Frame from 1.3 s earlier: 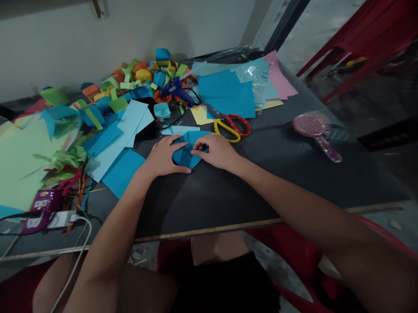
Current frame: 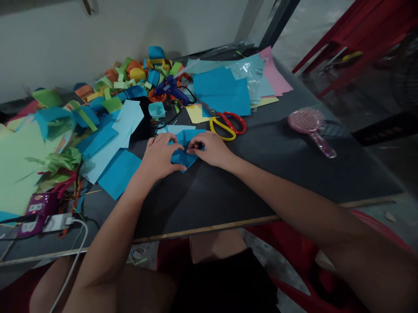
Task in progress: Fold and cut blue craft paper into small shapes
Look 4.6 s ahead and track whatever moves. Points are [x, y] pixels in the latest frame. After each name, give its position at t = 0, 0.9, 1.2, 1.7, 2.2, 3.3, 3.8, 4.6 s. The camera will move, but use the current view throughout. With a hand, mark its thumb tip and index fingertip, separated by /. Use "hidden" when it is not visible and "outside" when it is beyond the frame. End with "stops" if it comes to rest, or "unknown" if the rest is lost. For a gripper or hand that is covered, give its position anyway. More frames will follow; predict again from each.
left hand: [187, 167]/[183, 150] [185, 168]/[180, 160] [184, 168]/[180, 158] [183, 169]/[181, 156] [183, 167]/[182, 141] [184, 168]/[183, 148] [162, 152]/[169, 150] [178, 170]/[177, 155]
right hand: [187, 151]/[190, 151] [185, 159]/[186, 143] [184, 163]/[186, 132] [199, 150]/[208, 113] [199, 152]/[201, 121] [192, 153]/[186, 149] [195, 157]/[195, 149] [195, 155]/[188, 152]

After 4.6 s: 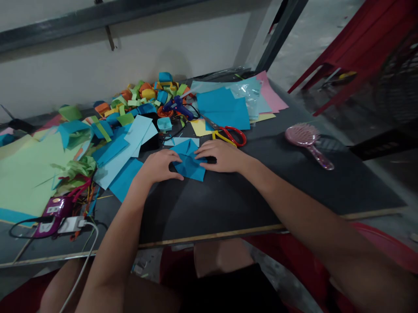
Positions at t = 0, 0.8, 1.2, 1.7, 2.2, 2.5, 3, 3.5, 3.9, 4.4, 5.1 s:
left hand: [184, 178]/[183, 164] [193, 188]/[192, 153] [181, 165]/[190, 154] [186, 165]/[189, 157] [187, 172]/[188, 164] [187, 170]/[188, 168] [185, 173]/[187, 167] [186, 164]/[182, 170] [184, 164]/[181, 169] [180, 164]/[185, 158] [189, 160]/[183, 146]
right hand: [201, 164]/[193, 162] [200, 174]/[195, 165] [203, 165]/[197, 162] [203, 161]/[198, 161] [204, 163]/[198, 162] [204, 162]/[199, 162] [199, 169]/[193, 156] [190, 161]/[194, 165] [191, 159]/[191, 153] stops

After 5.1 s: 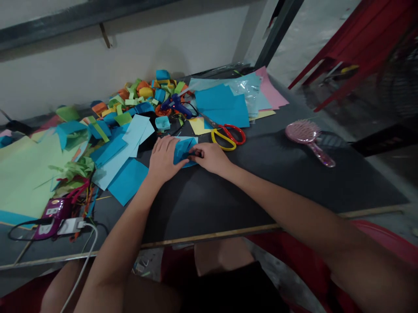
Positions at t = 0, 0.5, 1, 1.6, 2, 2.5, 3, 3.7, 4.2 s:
left hand: [187, 159]/[181, 145] [186, 162]/[187, 148] [186, 162]/[184, 141] [186, 163]/[192, 153] [186, 165]/[191, 155] [187, 163]/[190, 154] [189, 164]/[189, 154] [195, 169]/[191, 157] [194, 166]/[191, 161]
right hand: [189, 158]/[189, 155] [189, 159]/[190, 152] [205, 159]/[206, 139] [204, 165]/[190, 157] [191, 166]/[194, 149] [201, 163]/[195, 158] [206, 161]/[204, 161] [196, 158]/[198, 151] [196, 155]/[199, 155]

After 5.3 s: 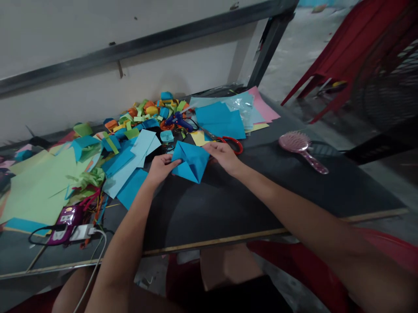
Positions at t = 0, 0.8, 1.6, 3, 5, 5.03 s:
folded blue paper: [190, 162] [199, 178] [191, 166] [190, 165] [197, 160] [198, 161]
left hand: [181, 161]/[179, 160] [194, 167]/[193, 166] [181, 155]/[178, 163] [185, 156]/[180, 164] [196, 167]/[193, 167] [197, 168]/[194, 167]
right hand: [202, 149]/[201, 155] [202, 173]/[199, 173] [198, 158]/[203, 164] [196, 167]/[199, 169] unknown

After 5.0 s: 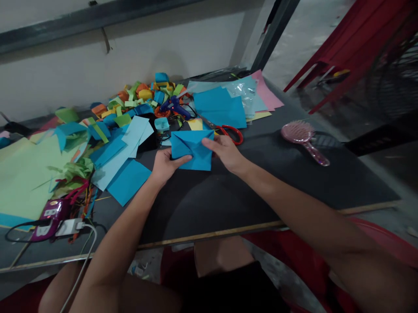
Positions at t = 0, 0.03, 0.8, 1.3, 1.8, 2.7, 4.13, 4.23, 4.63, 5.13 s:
folded blue paper: [193, 150] [193, 151] [196, 156] [194, 157] [190, 161] [186, 158] [191, 156] [191, 156] [187, 154] [189, 153]
left hand: [192, 157]/[188, 157] [193, 158]/[189, 158] [194, 160]/[193, 158] [188, 151]/[186, 162] [187, 153]/[177, 165] [183, 149]/[170, 163] [185, 149]/[174, 164] unknown

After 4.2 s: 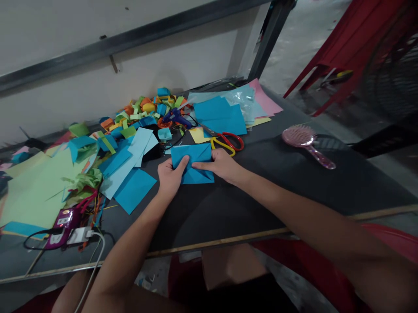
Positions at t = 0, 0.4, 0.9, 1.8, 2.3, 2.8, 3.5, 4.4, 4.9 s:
folded blue paper: [194, 164] [190, 162] [191, 161] [197, 163] [196, 164] [200, 166] [197, 156] [191, 158] [191, 159]
right hand: [191, 167]/[193, 160] [196, 161]/[193, 157] [191, 166]/[196, 153] [195, 165]/[194, 159] [195, 167]/[191, 160] [198, 163]/[197, 155] [203, 150]/[200, 154] [195, 163]/[197, 160] [199, 153]/[198, 155]

